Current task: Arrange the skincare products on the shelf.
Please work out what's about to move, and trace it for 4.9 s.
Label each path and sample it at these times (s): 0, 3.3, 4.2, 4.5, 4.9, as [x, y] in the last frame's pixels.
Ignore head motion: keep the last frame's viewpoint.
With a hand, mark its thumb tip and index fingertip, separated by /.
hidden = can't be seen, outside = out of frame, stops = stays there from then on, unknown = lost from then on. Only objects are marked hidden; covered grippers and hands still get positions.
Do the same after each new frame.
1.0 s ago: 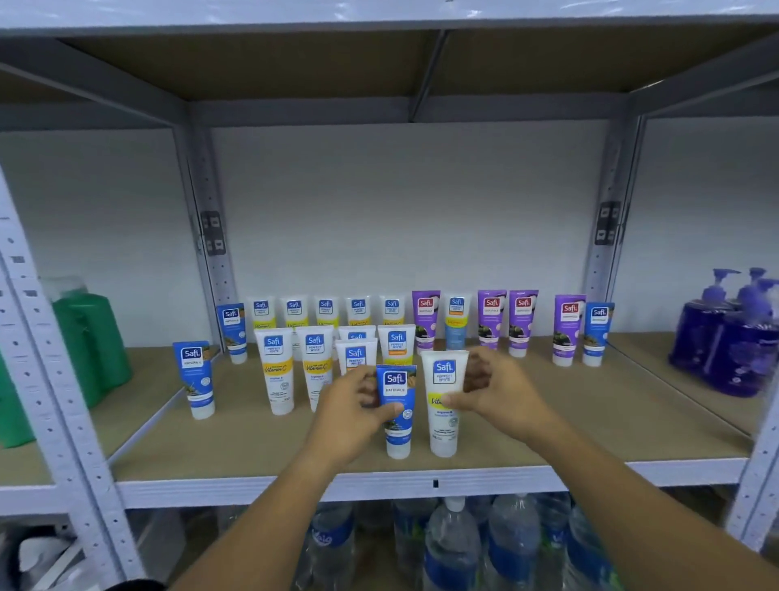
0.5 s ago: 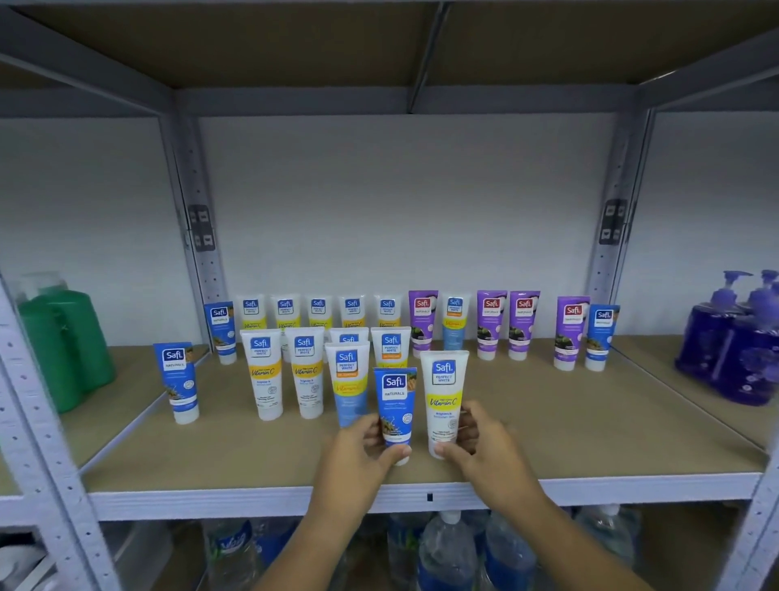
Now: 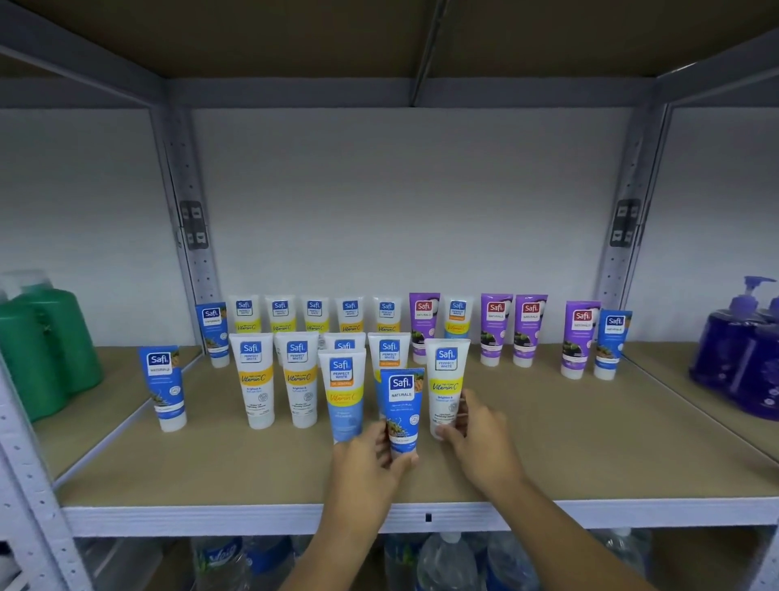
blue Safi Naturals tube: [402, 409] [212, 385] [201, 380] stops
white Safi tube with yellow band: [446, 386] [432, 373] stops
left hand: [419, 457]/[402, 423] [218, 421]/[213, 406] [167, 305]/[172, 296] [191, 295]/[189, 281] [207, 309]/[211, 308]
right hand: [436, 428]/[446, 399] [198, 505]/[209, 456] [206, 316]/[200, 313] [241, 285]/[241, 272] [242, 306]/[238, 294]

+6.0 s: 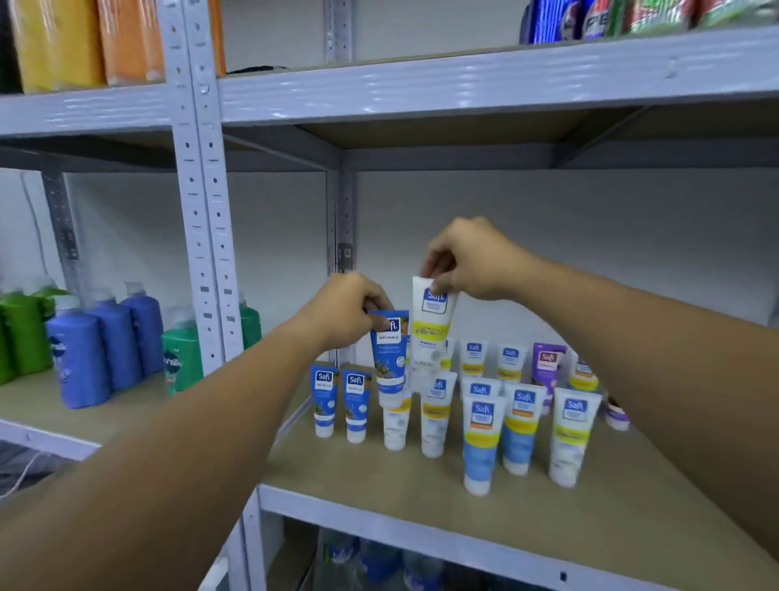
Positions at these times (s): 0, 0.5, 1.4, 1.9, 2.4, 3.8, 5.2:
blue Safi Naturals tube: [389, 357] [405, 461] [412, 458] [513, 485] [569, 474] [572, 470] [320, 421]
white Safi tube with yellow band: [430, 331] [471, 462] [475, 465] [564, 482] [638, 475] [613, 445] [618, 451]
left hand: [384, 324]/[391, 317] [401, 426]/[406, 420] [420, 486]/[412, 465] [522, 521]/[514, 492] [579, 505]/[568, 481] [578, 500]/[573, 475] [320, 445]/[325, 427]
right hand: [435, 288]/[428, 275] [471, 419]/[460, 405] [464, 477]/[479, 449] [560, 492]/[565, 461] [638, 485]/[642, 455] [627, 488]/[643, 458] [345, 499]/[340, 471]

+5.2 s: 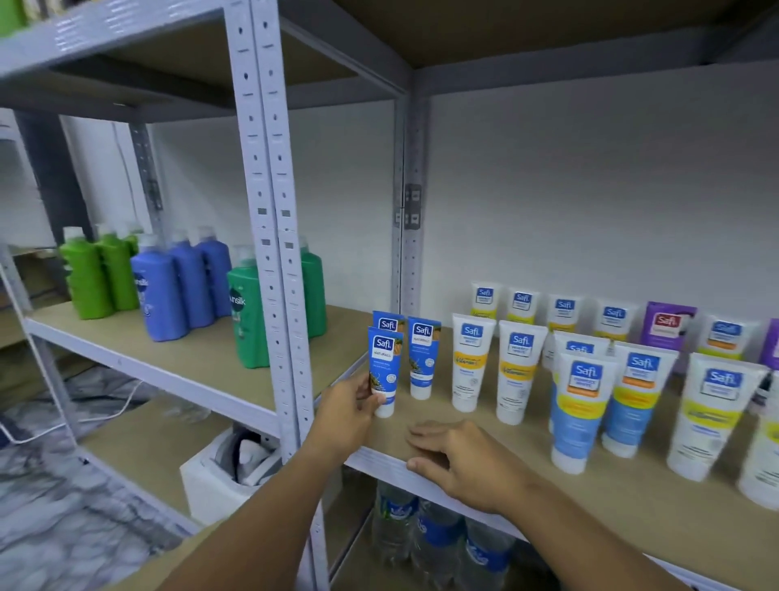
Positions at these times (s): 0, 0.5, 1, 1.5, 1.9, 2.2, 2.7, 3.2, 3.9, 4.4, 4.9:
white Safi tube with yellow band: [484, 302] [484, 302] [484, 302] [484, 302] [484, 302] [485, 312] [489, 290] [544, 212] [735, 438] [737, 483] [715, 476]
white Safi tube with yellow band: [521, 306] [521, 306] [521, 306] [521, 306] [521, 306] [521, 317] [528, 295] [608, 225] outside outside outside
left hand: [382, 397]/[387, 378] [375, 391]/[376, 365] [377, 396]/[377, 369] [406, 269]/[386, 235] [479, 267]/[475, 249] [487, 287]/[486, 273] [480, 264]/[490, 260] [534, 171]/[543, 161] [726, 373]/[744, 359] [734, 425]/[744, 404] [729, 529]/[713, 471]
right hand: [409, 456]/[403, 426] [408, 458]/[403, 422] [407, 459]/[403, 422] [453, 328]/[444, 317] [526, 280]/[521, 264] [524, 296]/[518, 280] [535, 274]/[522, 261] [618, 191]/[603, 169] outside outside outside

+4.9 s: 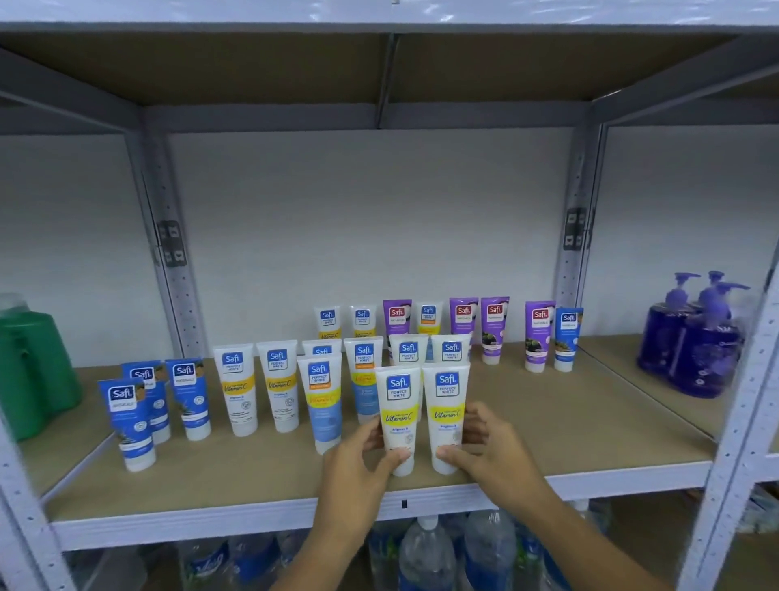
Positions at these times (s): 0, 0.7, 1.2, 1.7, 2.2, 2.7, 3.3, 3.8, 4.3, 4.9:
white Safi tube with yellow band: [399, 418] [412, 399] [413, 396] stops
white Safi tube with yellow band: [447, 416] [463, 401] [464, 398] [461, 393] stops
white Safi tube with orange-yellow band: [329, 323] [329, 323] [329, 323] [329, 323] [329, 323] [329, 323] [329, 323] [327, 330] [319, 299] [231, 265]
white Safi tube with orange-yellow band: [363, 322] [363, 322] [363, 322] [363, 322] [363, 322] [363, 322] [363, 322] [365, 335] [356, 307] [288, 260]
left hand: [407, 450]/[397, 415] [421, 428]/[408, 401] [421, 426]/[410, 398] [420, 425]/[415, 399] [421, 425]/[414, 397] [415, 416]/[394, 379] [326, 285]/[324, 272] [330, 315]/[331, 306] [316, 279]/[321, 273] [233, 230]/[240, 219]
right hand: [438, 456]/[446, 417] [456, 434]/[464, 393] [459, 431]/[466, 396] [457, 428]/[468, 395] [453, 427]/[467, 391] [468, 396]/[490, 364] [373, 296]/[374, 279] [363, 312]/[357, 301] [357, 281]/[350, 271] [289, 217]/[280, 205]

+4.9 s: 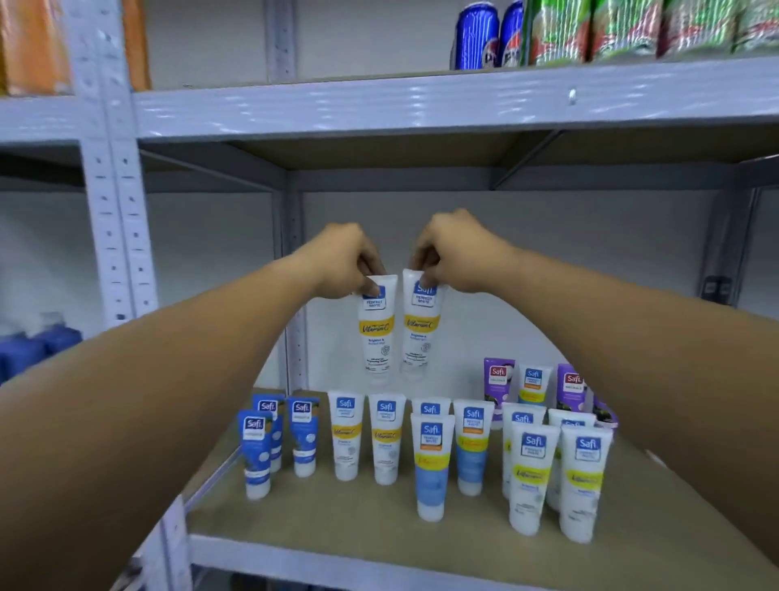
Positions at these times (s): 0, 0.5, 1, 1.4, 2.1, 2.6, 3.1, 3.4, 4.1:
white Safi tube with orange-yellow band: [377, 327] [353, 459] [356, 478] [356, 478] [342, 454] [342, 452] [341, 452] [342, 452] [334, 444]
white Safi tube with orange-yellow band: [421, 323] [399, 468] [398, 485] [399, 483] [390, 477] [383, 463] [383, 456] [384, 455] [389, 464]
left hand: [374, 291]/[380, 280] [351, 420]/[359, 407] [354, 443]/[360, 426] [369, 517]/[353, 484] [352, 488]/[339, 458] [350, 488]/[334, 457] [348, 487]/[334, 455] [349, 487]/[333, 455] [334, 476]/[310, 447]
right hand: [425, 282]/[417, 270] [402, 423]/[390, 405] [395, 446]/[390, 424] [385, 526]/[400, 478] [377, 524]/[392, 474] [373, 504]/[386, 468] [372, 495]/[389, 463] stops

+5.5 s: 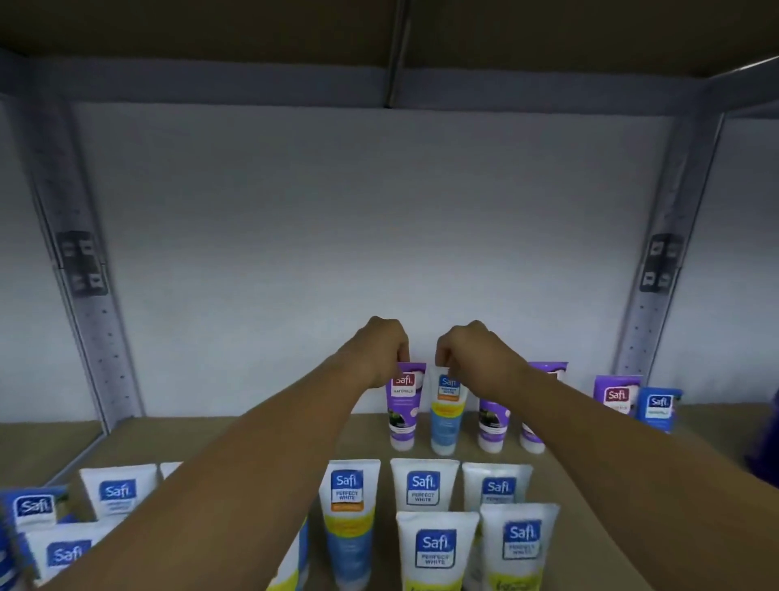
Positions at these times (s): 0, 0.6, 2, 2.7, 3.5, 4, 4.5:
purple Safi Naturals tube: [404, 405] [465, 317] outside outside outside stops
white, yellow and light blue Safi tube: [448, 409] [523, 338] outside outside outside [361, 568] [358, 559]
left hand: [401, 370]/[401, 361] [455, 258]/[446, 250] outside outside outside outside outside
right hand: [461, 369]/[443, 361] [558, 272]/[528, 259] outside outside outside outside/[362, 582] outside/[368, 567]

